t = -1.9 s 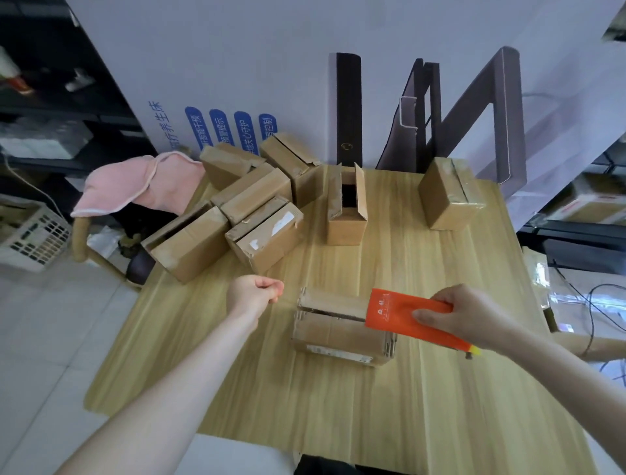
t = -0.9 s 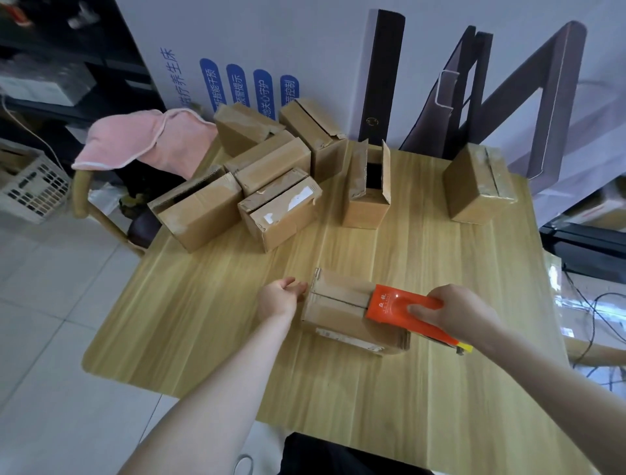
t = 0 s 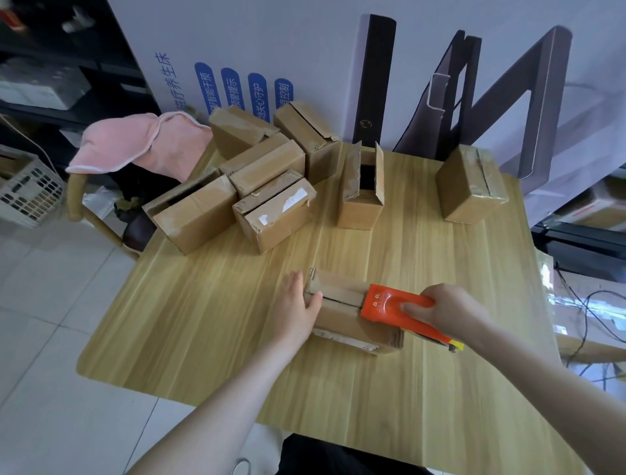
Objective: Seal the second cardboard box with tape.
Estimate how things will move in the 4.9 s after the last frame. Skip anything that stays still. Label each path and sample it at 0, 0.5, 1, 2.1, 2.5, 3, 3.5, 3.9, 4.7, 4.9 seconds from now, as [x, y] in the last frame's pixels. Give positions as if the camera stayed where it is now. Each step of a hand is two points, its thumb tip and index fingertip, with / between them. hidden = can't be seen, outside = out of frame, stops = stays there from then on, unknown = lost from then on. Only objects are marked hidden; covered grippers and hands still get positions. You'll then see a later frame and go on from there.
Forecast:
orange tape dispenser: [406, 312] [409, 313] [479, 341] [452, 306] [459, 293] [451, 293] [450, 284] [473, 317] [420, 320] [418, 318]
cardboard box with white side label: [352, 314] [361, 318] [360, 311] [338, 309] [345, 341] stops
left hand: [318, 292]/[304, 274] [359, 278]/[351, 286] [358, 279]/[350, 288] [341, 290]/[316, 276] [394, 245]/[401, 253] [399, 238]/[410, 259] [361, 238]/[366, 237] [328, 256]/[328, 258] [317, 283]/[314, 286] [337, 276]/[342, 284]
right hand: [400, 301]/[421, 312] [405, 301]/[426, 314] [476, 334]/[492, 347] [459, 305]/[464, 318] [471, 297]/[469, 300] [462, 295]/[465, 302] [457, 285]/[464, 294] [473, 311]/[489, 326] [419, 313]/[437, 324] [419, 310]/[439, 324]

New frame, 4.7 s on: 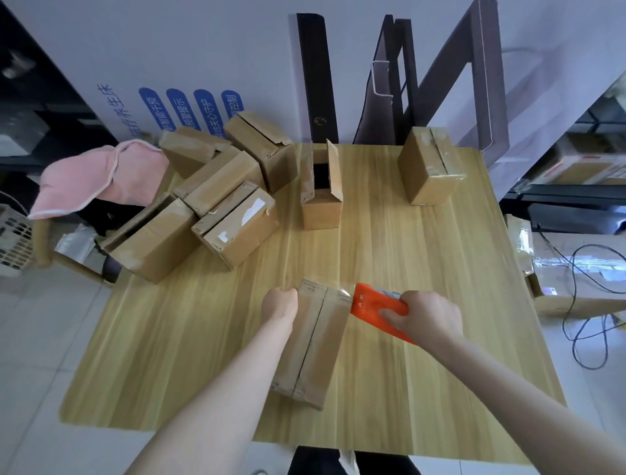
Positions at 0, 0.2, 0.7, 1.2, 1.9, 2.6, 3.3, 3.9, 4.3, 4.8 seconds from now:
orange tape dispenser: [386, 312] [384, 311] [380, 298] [384, 277] [365, 283] [368, 284] [368, 285] [358, 288] [356, 288] [376, 263]
cardboard box with white side label: [313, 343] [314, 343] [317, 341] [337, 327] [349, 333] [354, 333] [353, 331] [291, 323] stops
left hand: [285, 291]/[286, 294] [301, 282]/[308, 288] [305, 286]/[301, 276] [302, 290]/[296, 298] [314, 275]/[310, 275] [330, 301]/[320, 275] [327, 298]/[322, 284] [284, 291]/[284, 285] [297, 254]/[301, 259] [243, 242]/[249, 230]
right hand: [384, 305]/[404, 314] [383, 303]/[404, 314] [373, 289]/[377, 298] [383, 269]/[404, 288] [371, 268]/[381, 295] [371, 267]/[381, 294] [373, 273]/[380, 299] [367, 279]/[369, 301] [363, 284]/[368, 296] [379, 260]/[385, 265]

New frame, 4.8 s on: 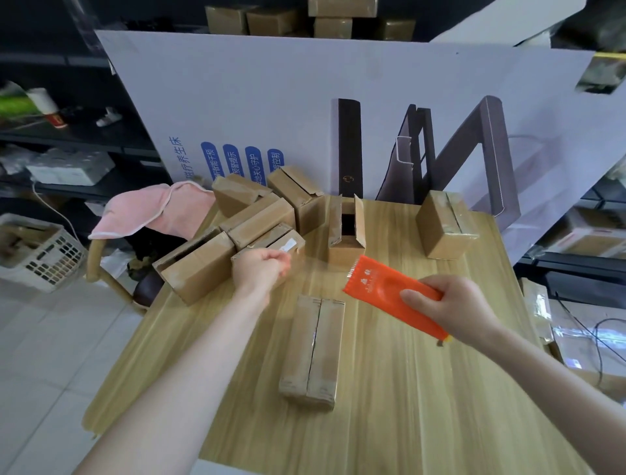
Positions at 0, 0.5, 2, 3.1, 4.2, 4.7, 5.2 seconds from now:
orange tape dispenser: [397, 297] [402, 299] [365, 303] [366, 314] [368, 316] [368, 315] [422, 317]
cardboard box with white side label: [313, 352] [313, 352] [318, 344] [353, 369] [355, 372] [354, 370] [357, 336]
left hand: [282, 272]/[290, 261] [283, 286]/[283, 285] [304, 300]/[301, 297] [317, 314]/[311, 301] [335, 339]/[325, 312] [334, 336]/[331, 319] [328, 352]/[319, 336]
right hand: [400, 294]/[405, 299] [397, 294]/[416, 300] [361, 296]/[358, 301] [375, 301]/[380, 329] [378, 306]/[383, 334] [377, 305]/[377, 330] [435, 308]/[432, 338]

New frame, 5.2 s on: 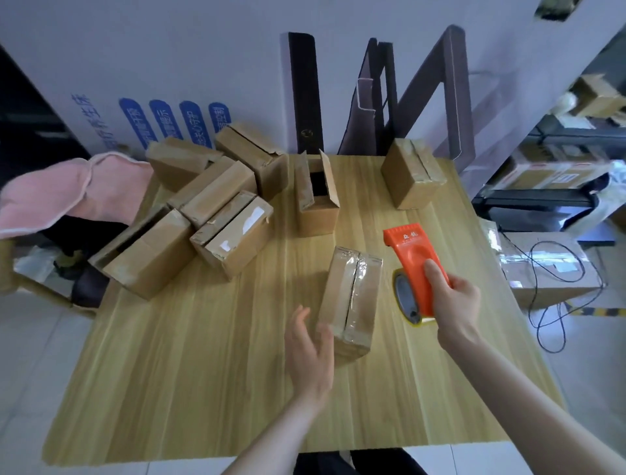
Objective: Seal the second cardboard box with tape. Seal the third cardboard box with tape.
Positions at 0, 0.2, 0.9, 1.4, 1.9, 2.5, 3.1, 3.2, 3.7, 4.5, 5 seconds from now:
orange tape dispenser: [417, 271] [433, 275] [457, 221] [457, 213] [458, 219] [427, 235] [415, 278] [408, 279] [362, 271] [373, 299] [377, 302]
cardboard box with white side label: [350, 301] [351, 298] [374, 214] [382, 170] stops
small plain cardboard box: [317, 195] [317, 195] [317, 195] [317, 195] [317, 195] [340, 250] [329, 317] stops
left hand: [324, 323]/[309, 308] [367, 348]/[365, 298] [393, 246]/[388, 206] [401, 189]/[395, 157] [347, 156]/[323, 125] [354, 264]/[348, 229] [338, 229]/[350, 256] [344, 224]/[352, 254] [301, 243]/[305, 245] [253, 288]/[256, 298] [262, 296]/[263, 307]
right hand: [429, 260]/[430, 291] [447, 265]/[445, 295] [469, 216]/[465, 239] [465, 206]/[457, 226] [466, 214]/[458, 226] [439, 228]/[433, 247] [429, 272]/[422, 284] [418, 274]/[416, 284] [367, 265]/[375, 281] [363, 291]/[379, 292] [370, 297]/[388, 300]

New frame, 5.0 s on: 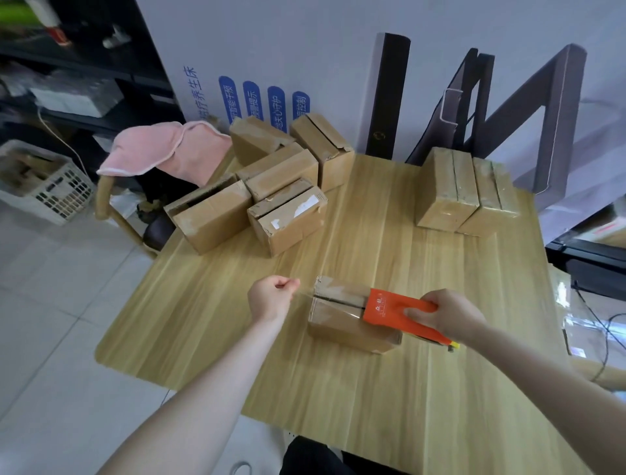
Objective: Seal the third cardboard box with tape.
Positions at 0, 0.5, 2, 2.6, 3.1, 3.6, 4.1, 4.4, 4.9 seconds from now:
orange tape dispenser: [407, 316] [406, 317] [406, 316] [470, 339] [434, 328] [451, 313] [448, 305] [445, 305] [445, 299]
small plain cardboard box: [353, 317] [353, 317] [362, 320] [362, 314] [363, 314] [358, 311] [354, 343] stops
left hand: [297, 278]/[295, 288] [303, 291]/[303, 295] [359, 281]/[354, 290] [358, 281]/[353, 292] [362, 282]/[354, 294] [367, 302]/[349, 285] [383, 252]/[399, 264] [400, 260]/[411, 277] [394, 258]/[392, 257]
right hand: [400, 309]/[418, 318] [400, 310]/[419, 320] [403, 310]/[424, 321] [468, 334]/[479, 345] [428, 323]/[433, 330] [458, 309]/[467, 331] [456, 311]/[462, 313] [452, 310]/[459, 317] [451, 301]/[458, 312]

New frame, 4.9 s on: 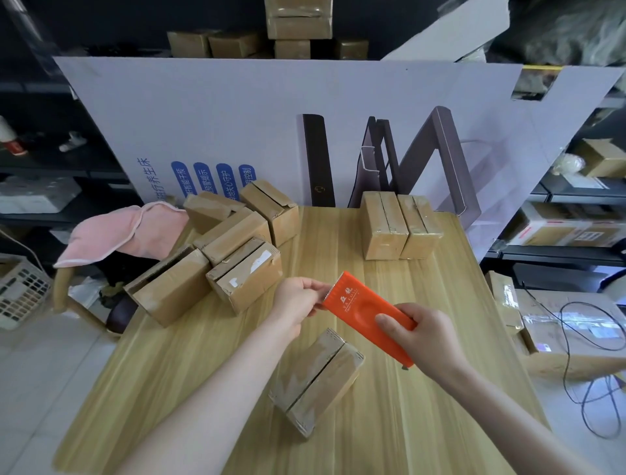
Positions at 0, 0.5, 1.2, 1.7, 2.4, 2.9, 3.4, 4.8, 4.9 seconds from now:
orange tape dispenser: [371, 317] [449, 376] [411, 389] [391, 378] [389, 352] [385, 352] [373, 330] [367, 330] [366, 330]
small plain cardboard box: [317, 381] [317, 381] [317, 381] [322, 381] [326, 381] [339, 375] [352, 364] stops
left hand: [330, 292]/[328, 291] [308, 302]/[308, 303] [319, 325]/[317, 330] [315, 324]/[313, 324] [328, 334]/[330, 333] [314, 333]/[314, 335] [317, 344]/[306, 345] [339, 323]/[340, 333] [341, 337]/[337, 337]
right hand: [376, 317]/[383, 326] [453, 377]/[464, 390] [410, 383]/[425, 396] [390, 370]/[407, 383] [385, 349]/[385, 356] [383, 345]/[393, 350] [384, 318]/[390, 345] [375, 315]/[383, 343] [371, 312]/[379, 341]

